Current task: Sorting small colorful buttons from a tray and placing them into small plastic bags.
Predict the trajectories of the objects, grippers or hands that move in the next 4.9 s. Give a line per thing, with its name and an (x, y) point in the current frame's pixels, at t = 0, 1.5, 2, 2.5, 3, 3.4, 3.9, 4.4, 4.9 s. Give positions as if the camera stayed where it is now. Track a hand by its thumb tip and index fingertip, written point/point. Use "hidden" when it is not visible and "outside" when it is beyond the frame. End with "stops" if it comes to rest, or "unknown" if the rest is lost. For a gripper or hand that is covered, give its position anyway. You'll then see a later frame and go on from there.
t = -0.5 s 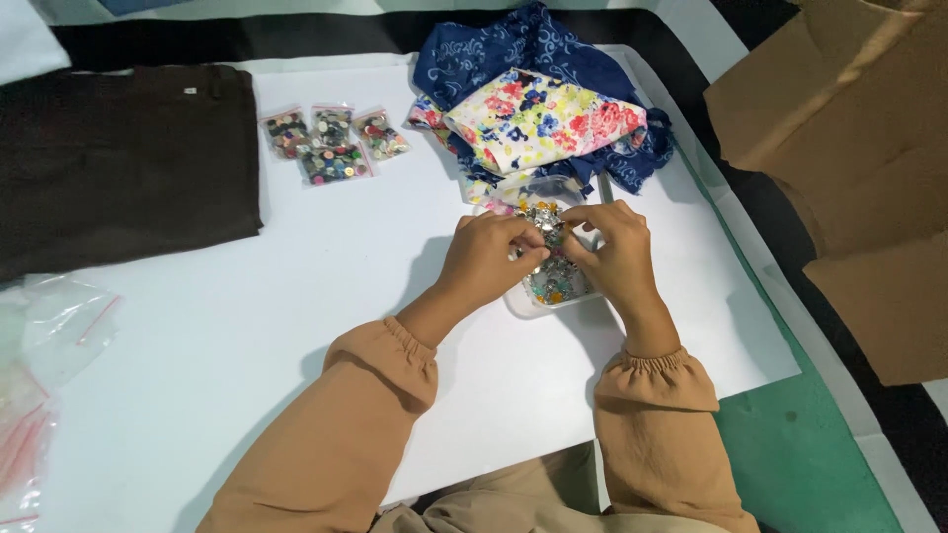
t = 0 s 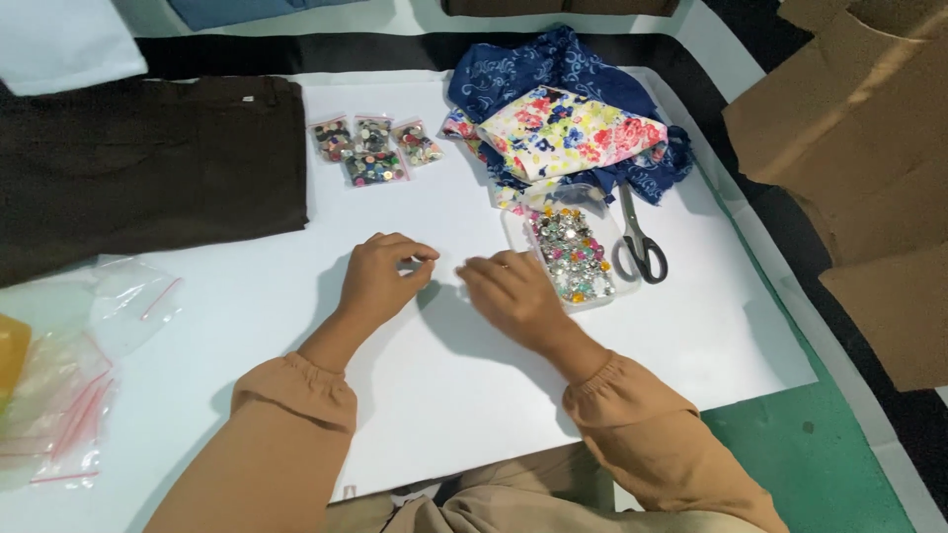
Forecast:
left hand: (426, 264)/(433, 255) (551, 262)/(556, 256) (564, 256)/(571, 256) (561, 256)/(570, 261) (571, 258)/(576, 258) (575, 242)/(575, 234) (387, 282)/(384, 273) (383, 277)/(386, 256) (389, 273)/(389, 250)
right hand: (467, 278)/(459, 275) (606, 253)/(607, 247) (610, 268)/(609, 260) (607, 266)/(608, 262) (602, 266)/(609, 261) (602, 249)/(610, 247) (447, 294)/(441, 291) (405, 278)/(401, 263) (404, 272)/(393, 256)

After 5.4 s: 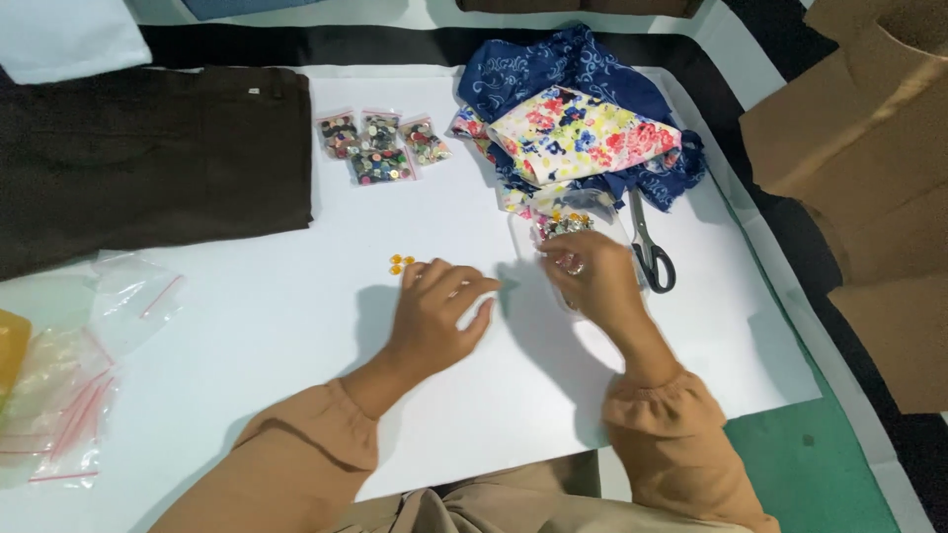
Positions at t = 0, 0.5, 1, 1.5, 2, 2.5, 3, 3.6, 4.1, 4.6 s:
left hand: (486, 302)/(498, 288) (568, 294)/(569, 292) (568, 295)/(575, 293) (575, 289)/(576, 292) (572, 286)/(580, 294) (574, 282)/(575, 290) (567, 284)/(573, 291) (568, 254)/(569, 252) (411, 274)/(407, 269) (401, 282)/(400, 277)
right hand: (546, 263)/(538, 247) (579, 307)/(586, 292) (592, 301)/(600, 296) (593, 306)/(596, 292) (617, 260)/(618, 250) (620, 261)/(618, 250) (619, 263)/(618, 252) (621, 260)/(620, 249) (487, 306)/(482, 304) (425, 283)/(420, 280)

